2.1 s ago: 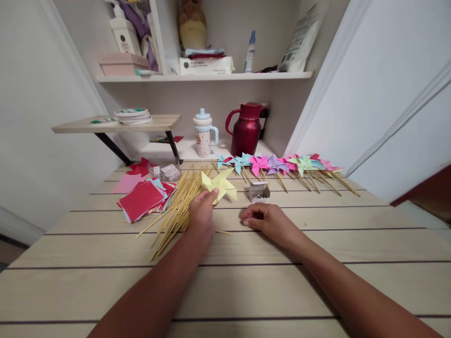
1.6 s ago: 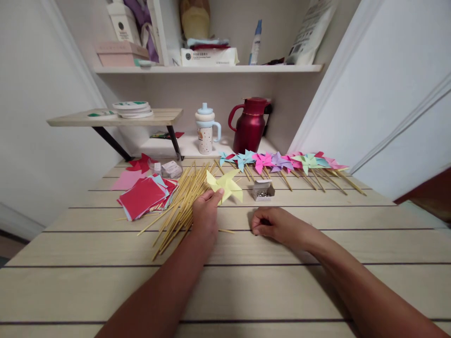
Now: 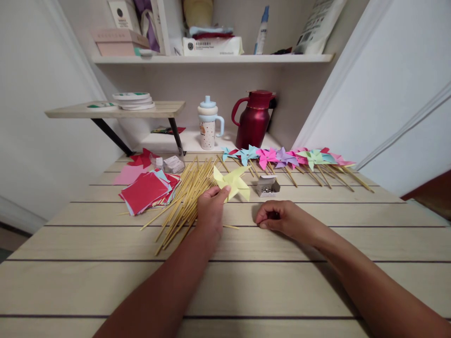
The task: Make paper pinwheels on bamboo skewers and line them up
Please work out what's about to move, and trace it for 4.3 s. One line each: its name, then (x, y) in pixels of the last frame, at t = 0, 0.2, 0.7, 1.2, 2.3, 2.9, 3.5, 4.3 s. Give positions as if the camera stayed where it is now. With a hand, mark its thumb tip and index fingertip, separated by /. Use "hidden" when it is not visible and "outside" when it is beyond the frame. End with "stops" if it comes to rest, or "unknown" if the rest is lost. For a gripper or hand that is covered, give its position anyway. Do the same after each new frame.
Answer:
yellow paper pinwheel: (232, 182) (232, 182) (233, 183) (234, 184) (254, 190) (253, 190) (250, 188) (257, 191)
small metal thumbtack: (258, 225) (258, 225) (256, 226) (256, 225) (261, 200) hidden hidden (262, 201)
left hand: (233, 186)/(229, 186) (234, 186)/(230, 186) (235, 186)/(231, 187) (236, 187)/(232, 186) (253, 195)/(243, 195) (254, 193)/(250, 192) (253, 191)/(250, 188) (261, 194)/(256, 192)
right hand: (261, 225)/(260, 227) (261, 224)/(260, 226) (260, 223)/(260, 227) (260, 224)/(258, 227) (264, 199)/(264, 203) (269, 197)/(269, 200) (263, 200)/(263, 203) (267, 199)/(268, 205)

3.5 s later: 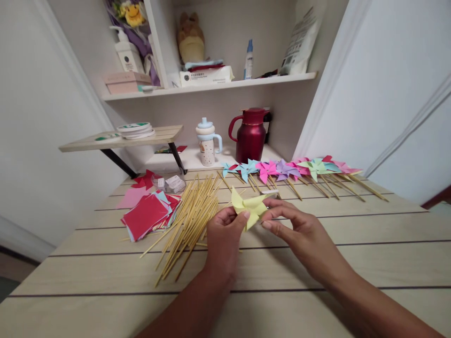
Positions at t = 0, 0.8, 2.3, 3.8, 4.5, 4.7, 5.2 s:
yellow paper pinwheel: (249, 207) (256, 211) (261, 213) stops
left hand: (252, 211)/(250, 208) (260, 215)/(255, 213) (262, 216)/(259, 214) (261, 217)/(258, 212) (259, 217)/(255, 212) stops
right hand: (263, 221)/(264, 224) (266, 220)/(269, 226) (267, 219)/(269, 221) (269, 219)/(269, 224) (267, 219)/(270, 223) (267, 221)/(272, 224) (269, 218)/(285, 210)

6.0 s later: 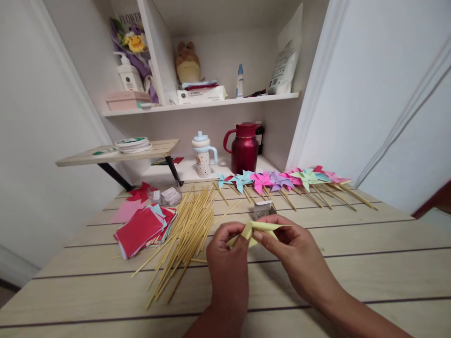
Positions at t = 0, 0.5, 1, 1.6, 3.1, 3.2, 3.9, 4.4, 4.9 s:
yellow paper pinwheel: (254, 231) (254, 223) (260, 229) (260, 226) (269, 215) (268, 215) (257, 226) (259, 228) (281, 257)
left hand: (249, 230)/(249, 229) (255, 227)/(257, 222) (248, 234)/(257, 231) (256, 232)/(247, 208) (225, 222)/(222, 211) (224, 220)/(224, 210) (252, 230)/(250, 227) (251, 230)/(251, 231) (252, 246)/(265, 242)
right hand: (254, 232)/(254, 227) (257, 227)/(257, 223) (257, 231)/(258, 225) (262, 225)/(263, 219) (269, 214)/(272, 211) (268, 214)/(272, 214) (260, 226)/(260, 220) (258, 232)/(257, 227) (288, 250)/(278, 250)

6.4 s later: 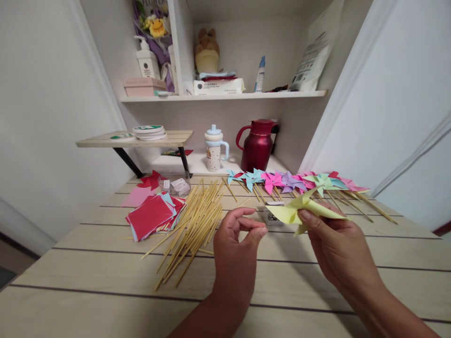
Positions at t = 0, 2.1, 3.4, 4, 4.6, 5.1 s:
yellow paper pinwheel: (300, 210) (290, 223) (292, 225) (287, 223) (284, 224) (292, 236)
bamboo skewer: hidden hidden (199, 221) (238, 223) (237, 226) (245, 224)
left hand: (262, 227)/(254, 213) (171, 233)/(178, 232) (202, 208)/(203, 213) (237, 202)/(231, 210) (240, 208)/(233, 213) (252, 216)/(255, 217)
right hand: (300, 210)/(303, 205) (289, 222)/(291, 215) (291, 223)/(293, 219) (287, 221)/(287, 219) (285, 222)/(284, 219) (291, 232)/(295, 231)

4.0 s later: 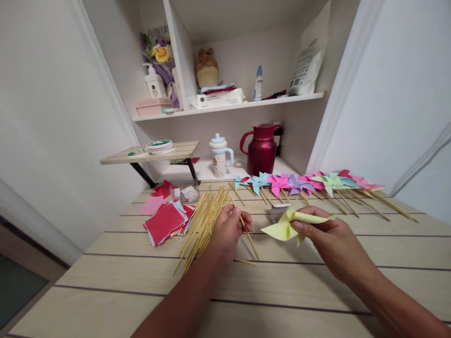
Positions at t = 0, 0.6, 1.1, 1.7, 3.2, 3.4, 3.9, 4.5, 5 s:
yellow paper pinwheel: (292, 224) (289, 225) (295, 236) (307, 250) (312, 249) stops
bamboo skewer: (245, 226) (244, 229) (250, 226) (255, 239) (264, 241) stops
left hand: (242, 207)/(237, 214) (245, 212)/(240, 217) (257, 218)/(260, 220) (271, 234)/(276, 230) (278, 239)/(287, 238) (277, 239)/(286, 238) (276, 238)/(286, 240) (269, 247)/(289, 241) (275, 239)/(287, 238)
right hand: (291, 222)/(292, 221) (289, 224)/(289, 221) (294, 233)/(299, 232) (308, 244)/(300, 243) (316, 241)/(306, 241) (314, 241)/(305, 242) (315, 241)/(306, 241) (322, 243)/(306, 242) (318, 243)/(304, 242)

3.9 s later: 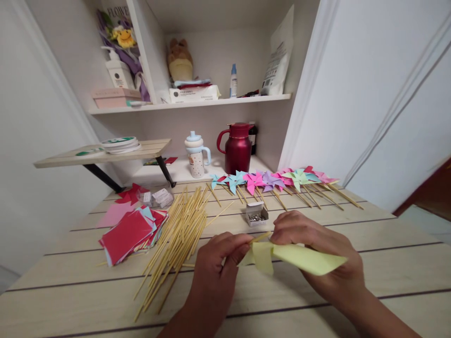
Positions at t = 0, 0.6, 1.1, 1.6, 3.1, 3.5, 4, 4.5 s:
yellow paper pinwheel: (282, 254) (281, 255) (281, 255) (281, 256) (283, 261) (287, 263) (288, 266) (282, 261)
bamboo skewer: (236, 249) (236, 249) (236, 247) (237, 248) (231, 252) (228, 258) (229, 259) (223, 257)
left hand: (247, 244)/(257, 244) (240, 254)/(259, 245) (246, 245)/(258, 242) (243, 247)/(258, 243) (239, 259)/(252, 242) (241, 272)/(254, 247) (240, 274)/(252, 247) (235, 269)/(248, 243)
right hand: (283, 246)/(275, 246) (289, 249)/(274, 248) (285, 248)/(273, 248) (282, 248)/(274, 249) (286, 253)/(275, 252) (287, 257)/(278, 248) (285, 257)/(277, 243) (294, 259)/(289, 237)

